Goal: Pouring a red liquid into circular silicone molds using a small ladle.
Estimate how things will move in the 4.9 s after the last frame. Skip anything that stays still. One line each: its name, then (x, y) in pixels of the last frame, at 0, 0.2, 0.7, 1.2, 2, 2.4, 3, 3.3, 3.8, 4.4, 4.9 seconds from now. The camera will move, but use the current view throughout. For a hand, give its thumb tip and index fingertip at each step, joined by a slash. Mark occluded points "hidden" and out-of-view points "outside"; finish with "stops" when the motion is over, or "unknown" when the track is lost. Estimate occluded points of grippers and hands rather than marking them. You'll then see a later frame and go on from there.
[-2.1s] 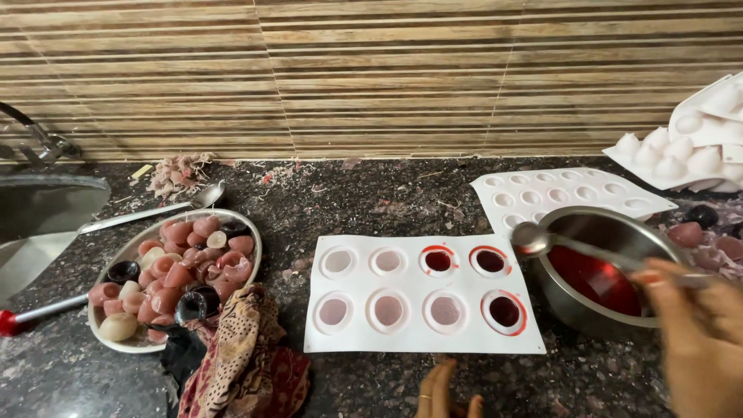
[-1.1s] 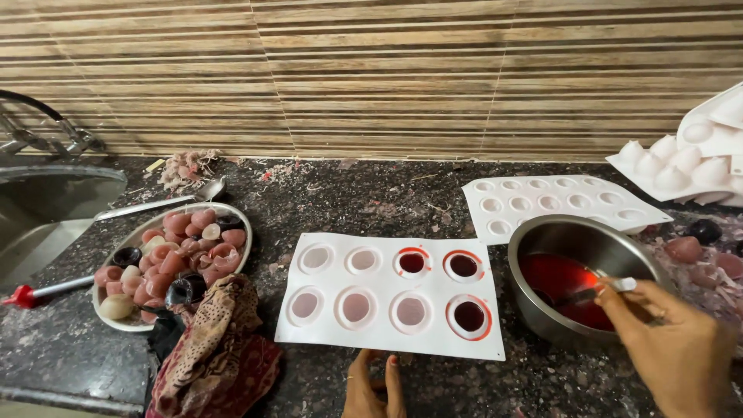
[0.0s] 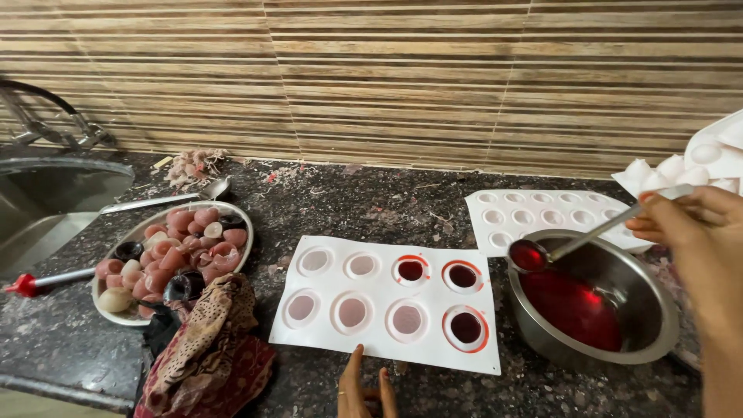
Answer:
small steel ladle: (586, 237) (531, 225) (444, 231) (442, 256) (582, 257) (613, 288) (606, 313) (624, 304) (629, 252) (494, 220) (436, 236)
right hand: (650, 199)/(647, 200) (587, 186)/(584, 191) (471, 211)/(474, 208) (458, 273)/(460, 262) (652, 285)/(646, 283) (661, 301)/(662, 294) (637, 314)/(643, 304) (679, 290)/(670, 290) (694, 219)/(684, 230) (535, 192)/(536, 194) (455, 227)/(457, 221)

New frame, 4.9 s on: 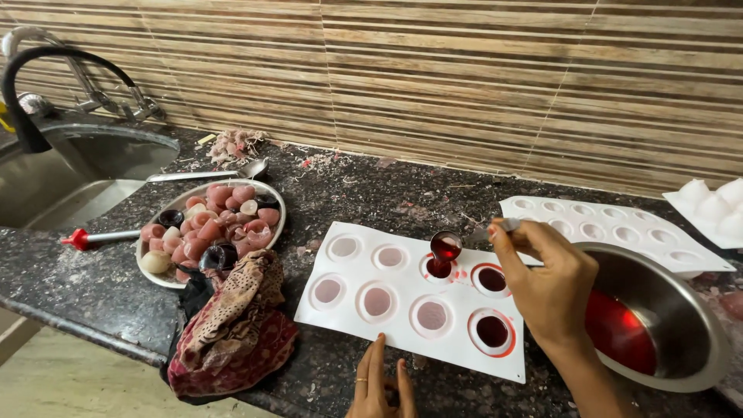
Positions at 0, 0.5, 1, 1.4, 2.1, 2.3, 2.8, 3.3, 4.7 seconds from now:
small steel ladle: (476, 237) (463, 267) (501, 270) (693, 283) (633, 336) (658, 332) (680, 291) (558, 231) (490, 243)
right hand: (497, 229)/(500, 224) (481, 302)/(482, 296) (546, 297)/(547, 287) outside (665, 342)/(673, 332) (708, 326)/(702, 319) outside (621, 201)/(618, 203) (515, 245)/(526, 238)

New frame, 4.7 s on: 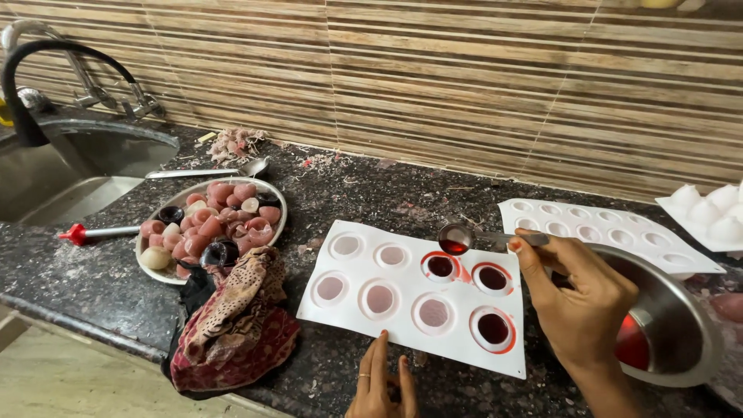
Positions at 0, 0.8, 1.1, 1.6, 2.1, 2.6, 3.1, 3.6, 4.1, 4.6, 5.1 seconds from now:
small steel ladle: (493, 240) (552, 253) (656, 291) (632, 331) (657, 327) (677, 292) (556, 270) (488, 277) (472, 307) (450, 347) (547, 304)
right hand: (518, 243)/(529, 236) (606, 256)/(603, 254) (725, 284)/(717, 286) (646, 352)/(653, 334) (709, 316)/(703, 318) outside (619, 230)/(616, 234) (522, 255)/(527, 256) (494, 318)/(497, 310) outside/(460, 410) (614, 338)/(610, 330)

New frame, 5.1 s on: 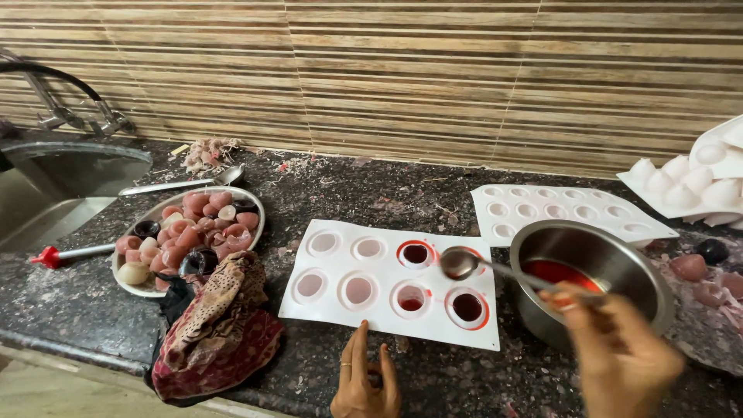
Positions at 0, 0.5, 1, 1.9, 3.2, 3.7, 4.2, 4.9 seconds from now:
small steel ladle: (511, 274) (646, 280) (598, 308) hidden (441, 282) (443, 313) (613, 247) (592, 306)
right hand: (571, 298)/(568, 291) (691, 289)/(683, 290) (618, 323)/(622, 313) unknown

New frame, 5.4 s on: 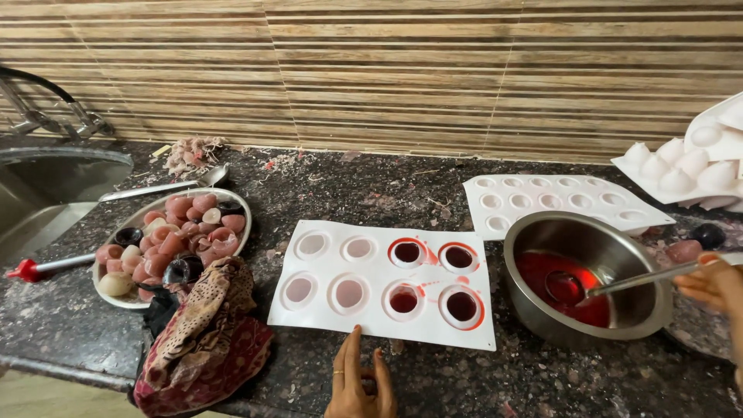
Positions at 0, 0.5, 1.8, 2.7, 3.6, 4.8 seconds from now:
small steel ladle: (636, 281) (619, 243) (425, 277) (416, 328) (621, 284) (628, 304)
left hand: (376, 355)/(354, 325) (376, 356)/(353, 327) (370, 356)/(348, 325) (379, 361)/(355, 331) (390, 372)/(369, 330) (393, 367)/(376, 328)
right hand: (702, 261)/(697, 257) (694, 214)/(684, 220) (453, 285)/(456, 274) (422, 394)/(414, 381) (697, 312)/(684, 300) (675, 289)/(667, 280)

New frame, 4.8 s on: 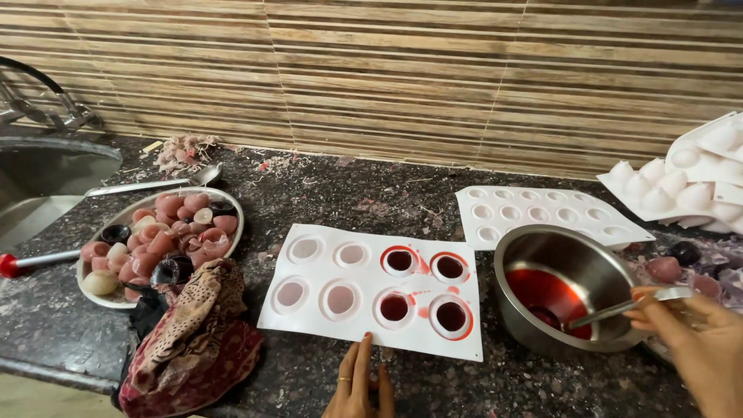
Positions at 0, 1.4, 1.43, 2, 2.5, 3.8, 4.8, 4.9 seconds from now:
small steel ladle: (604, 313) (416, 277) (415, 278) (403, 318) (496, 279) (608, 310) (453, 262) (437, 265)
right hand: (647, 301)/(639, 292) (444, 273)/(445, 260) (441, 277)/(442, 265) (427, 371)/(417, 357) (549, 295)/(549, 286) (658, 294)/(647, 290) (491, 245)/(493, 237) (467, 254)/(469, 241)

